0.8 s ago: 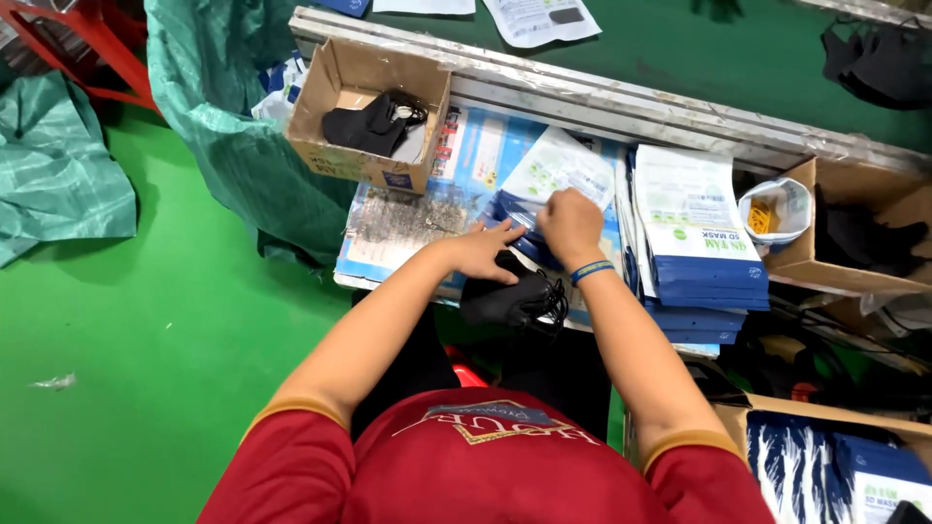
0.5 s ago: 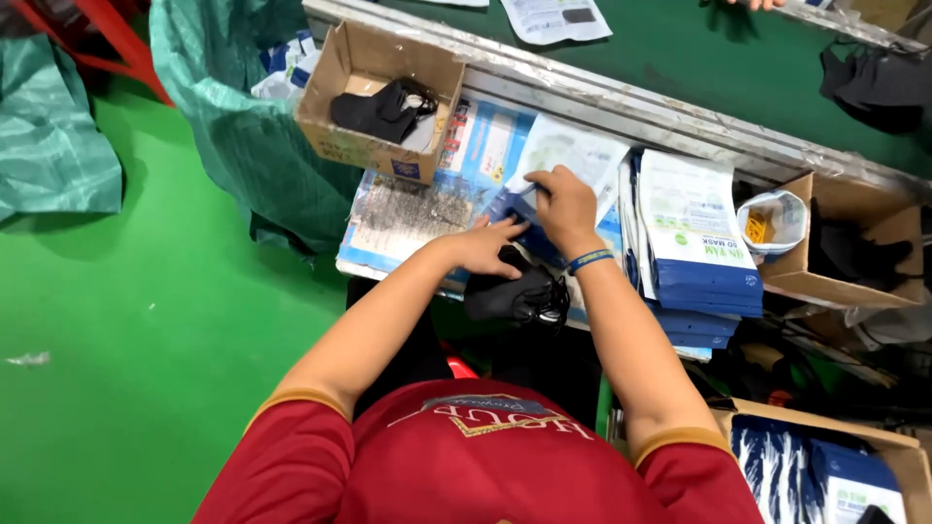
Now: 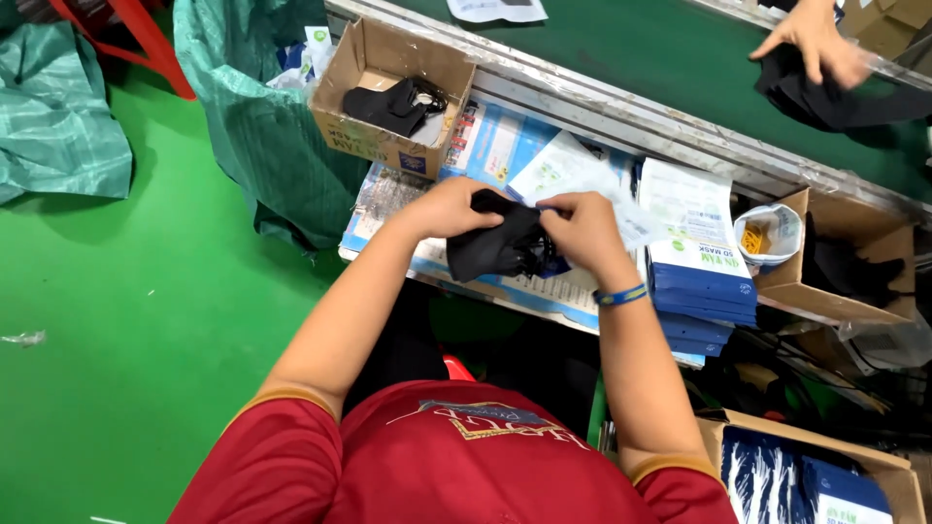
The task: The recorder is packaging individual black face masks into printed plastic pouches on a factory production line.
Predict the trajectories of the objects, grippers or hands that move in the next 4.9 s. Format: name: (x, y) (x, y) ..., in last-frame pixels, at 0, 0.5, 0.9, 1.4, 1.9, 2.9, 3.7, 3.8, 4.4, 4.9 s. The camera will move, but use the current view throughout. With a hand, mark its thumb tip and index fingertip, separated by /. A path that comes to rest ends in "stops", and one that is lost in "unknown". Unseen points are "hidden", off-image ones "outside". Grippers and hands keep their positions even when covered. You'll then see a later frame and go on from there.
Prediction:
white and blue printed pouch: (585, 218) (565, 218) (546, 308) (536, 323) (549, 358) (575, 349) (574, 355) (573, 352) (596, 333) (591, 310)
bunch of black face masks: (495, 242) (499, 243) (495, 306) hidden hidden hidden hidden hidden hidden hidden
left hand: (500, 226)/(514, 207) (498, 243)/(514, 231) (502, 313)/(516, 313) (522, 317)/(533, 318) (530, 350)/(540, 338) (556, 330)/(552, 307) (561, 342)/(555, 327) (560, 338)/(548, 325) (563, 299)/(544, 298) (586, 272)/(583, 259)
right hand: (545, 215)/(539, 206) (520, 255)/(522, 216) (509, 317)/(517, 279) (507, 340)/(511, 300) (557, 342)/(556, 335) (611, 333)/(611, 335) (578, 343)/(576, 342) (610, 336)/(604, 337) (645, 315)/(646, 308) (618, 286)/(619, 293)

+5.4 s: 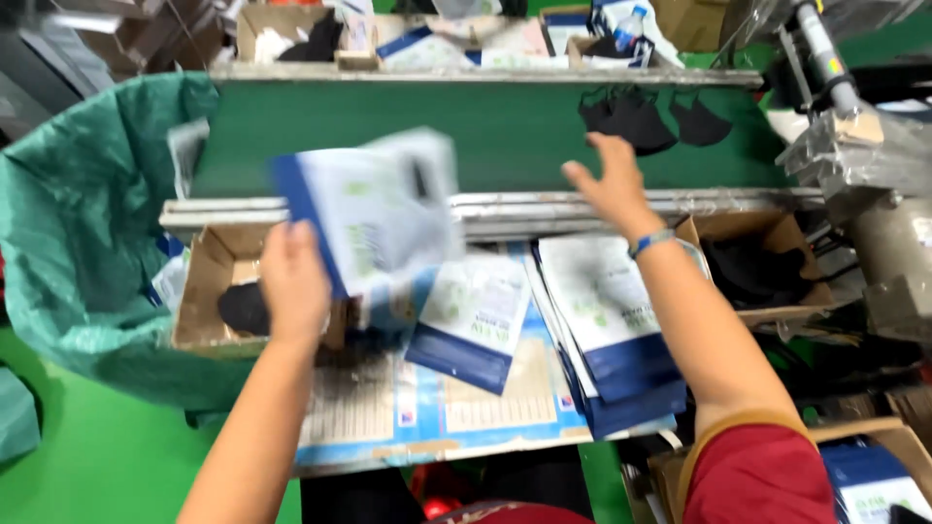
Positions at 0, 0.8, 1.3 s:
white and blue printed pouch: (371, 211) (248, 137) (248, 137)
bunch of black face masks: (629, 121) (439, 130) (431, 302)
left hand: (310, 227)/(314, 229) (446, 135)/(411, 143) (418, 340)/(374, 257)
right hand: (570, 168)/(591, 136) (453, 157)/(460, 138) (458, 334)/(449, 309)

